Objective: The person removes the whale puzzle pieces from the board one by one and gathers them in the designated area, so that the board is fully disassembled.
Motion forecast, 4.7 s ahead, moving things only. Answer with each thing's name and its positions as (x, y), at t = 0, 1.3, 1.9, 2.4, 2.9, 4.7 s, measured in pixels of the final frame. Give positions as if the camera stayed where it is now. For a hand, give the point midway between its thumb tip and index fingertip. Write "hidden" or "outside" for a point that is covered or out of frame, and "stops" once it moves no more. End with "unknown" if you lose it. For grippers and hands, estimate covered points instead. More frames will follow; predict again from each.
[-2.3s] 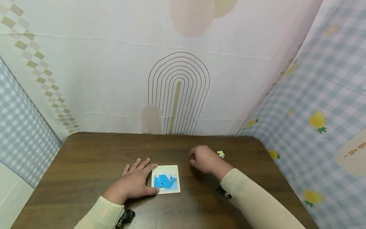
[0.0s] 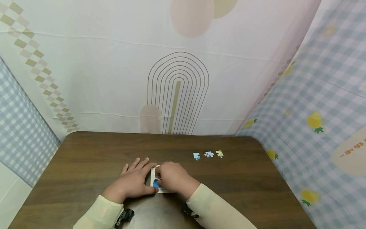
blue puzzle piece with whale eye: (157, 180) (176, 164) (194, 156) (198, 160) (199, 164) (199, 165)
right hand: (161, 181) (178, 161) (198, 155) (202, 158) (203, 163) (201, 161)

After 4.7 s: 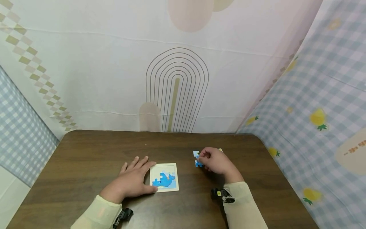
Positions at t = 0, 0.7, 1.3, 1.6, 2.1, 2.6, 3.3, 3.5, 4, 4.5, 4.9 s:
blue puzzle piece with whale back: (164, 177) (164, 177) (164, 177) (164, 177) (164, 177) (164, 177) (164, 176) (164, 176) (165, 177) (174, 173) (184, 166)
right hand: (201, 159) (172, 170) (165, 174) (165, 174) (165, 175) (166, 176) (166, 176) (165, 175) (166, 174) (175, 167) (186, 161)

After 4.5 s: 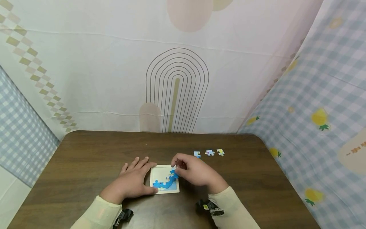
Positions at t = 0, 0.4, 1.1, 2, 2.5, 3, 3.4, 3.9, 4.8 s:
blue puzzle piece with whale back: (174, 173) (184, 167) (205, 160) (213, 161) stops
right hand: (175, 168) (186, 162) (206, 154) (215, 156) (215, 157) (215, 158) (215, 158) (213, 155) (179, 168)

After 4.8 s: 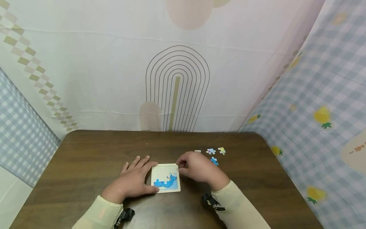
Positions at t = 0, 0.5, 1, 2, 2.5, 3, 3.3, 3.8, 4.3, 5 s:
light blue puzzle piece with whale tail: (173, 177) (173, 177) (172, 177) (172, 178) (172, 178) (174, 177) (184, 171) (203, 161) (215, 158) (225, 159)
right hand: (180, 168) (173, 177) (173, 178) (174, 178) (173, 177) (176, 173) (185, 168) (204, 158) (218, 152) (229, 155)

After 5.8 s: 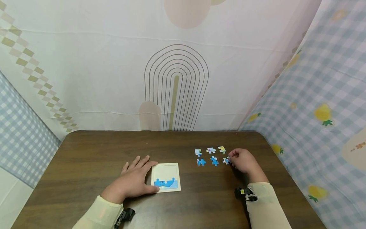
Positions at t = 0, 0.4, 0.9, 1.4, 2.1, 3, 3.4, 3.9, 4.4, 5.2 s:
right hand: (231, 157) (231, 158) (230, 158) (227, 152) (186, 166) (160, 180) (161, 183) (160, 184) (160, 183) (161, 180)

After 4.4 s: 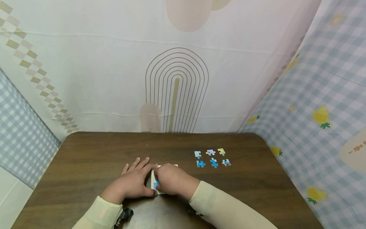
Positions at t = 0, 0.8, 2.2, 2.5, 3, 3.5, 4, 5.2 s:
blue corner puzzle piece with whale chin: (157, 186) (156, 186) (182, 182) (191, 179) (199, 177) (203, 176) (203, 175) hidden
right hand: (160, 184) (160, 182) (183, 178) (192, 175) (201, 172) (205, 172) (205, 171) (186, 174)

